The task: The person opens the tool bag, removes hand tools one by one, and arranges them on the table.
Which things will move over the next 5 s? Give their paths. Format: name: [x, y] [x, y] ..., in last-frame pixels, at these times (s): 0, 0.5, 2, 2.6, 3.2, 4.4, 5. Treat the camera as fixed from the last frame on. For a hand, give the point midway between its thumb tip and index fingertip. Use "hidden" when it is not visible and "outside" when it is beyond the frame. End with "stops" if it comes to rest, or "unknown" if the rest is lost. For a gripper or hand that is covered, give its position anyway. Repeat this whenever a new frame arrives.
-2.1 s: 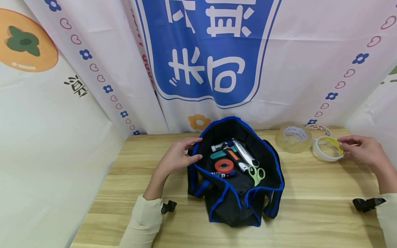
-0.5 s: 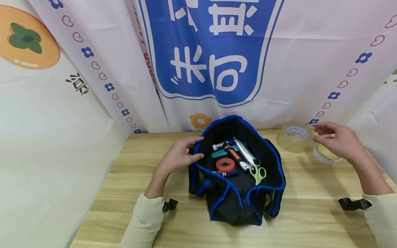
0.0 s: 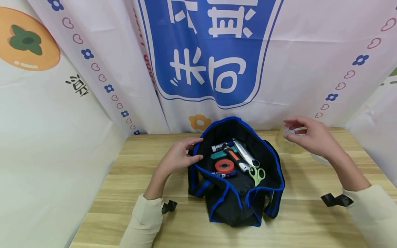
orange-red tape roll: [224, 165] [224, 165] [223, 166] [224, 166] [227, 154] [279, 132] [292, 144]
right hand: [278, 129] [254, 130] [216, 165] [215, 169] [221, 161] [271, 140] [283, 150]

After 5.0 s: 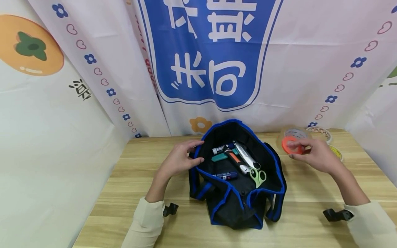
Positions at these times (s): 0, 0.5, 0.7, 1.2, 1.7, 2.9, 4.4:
orange-red tape roll: [293, 145] [296, 154] [297, 158] [324, 150] [341, 144] stops
right hand: [284, 152] [288, 160] [289, 164] [314, 154] [335, 147] [315, 139] [230, 143]

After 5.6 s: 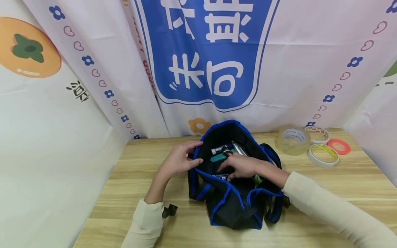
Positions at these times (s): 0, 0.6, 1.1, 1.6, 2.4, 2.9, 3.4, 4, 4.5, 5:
dark blue glue stick with white end: [223, 177] [227, 160] [261, 139] [285, 142] [300, 155] [299, 157] [294, 165] [286, 172] stops
right hand: [217, 175] [223, 160] [256, 142] [280, 143] [293, 154] [291, 156] [285, 164] [286, 159] [278, 145] [262, 137]

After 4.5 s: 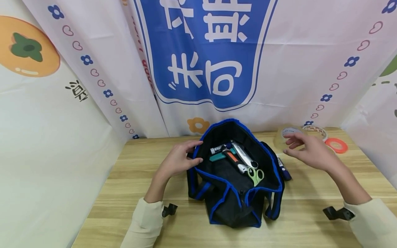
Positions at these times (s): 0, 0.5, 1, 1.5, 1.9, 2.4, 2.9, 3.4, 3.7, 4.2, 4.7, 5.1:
black and orange utility knife: [235, 160] [235, 160] [235, 160] [235, 160] [235, 160] [234, 159] [229, 165] [229, 160] [232, 153] [258, 145] [284, 152] [301, 163]
right hand: [277, 144] [260, 135] [241, 138] [228, 147] [223, 152] [221, 157] [220, 163] [219, 161] [221, 154] [247, 144] [271, 149] [287, 157]

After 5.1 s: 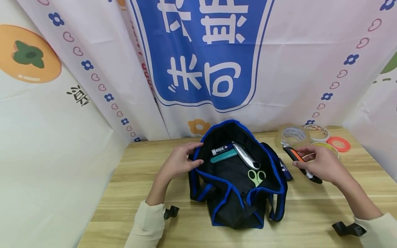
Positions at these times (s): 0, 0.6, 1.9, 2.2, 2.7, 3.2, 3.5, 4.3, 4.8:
black and orange utility knife: [301, 163] [306, 176] [296, 171] stops
silver utility knife: [246, 156] [246, 156] [246, 156] [246, 156] [246, 156] [240, 151] [239, 151] [234, 156] [230, 157]
right hand: [288, 157] [292, 172] [262, 141] [249, 137] [230, 141] [225, 150] [226, 151] [226, 158] [221, 158]

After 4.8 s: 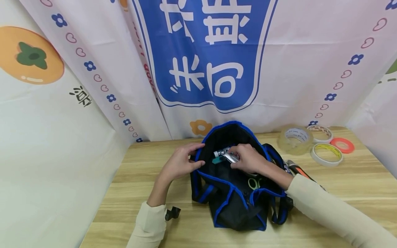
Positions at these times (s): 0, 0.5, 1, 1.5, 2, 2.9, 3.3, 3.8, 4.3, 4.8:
silver utility knife: [233, 158] [251, 152] [278, 149] [299, 154] [313, 163] [315, 181] stops
right hand: [224, 158] [236, 146] [261, 141] [280, 147] [294, 156] [298, 172] [293, 162] [277, 145] [256, 138] [238, 140]

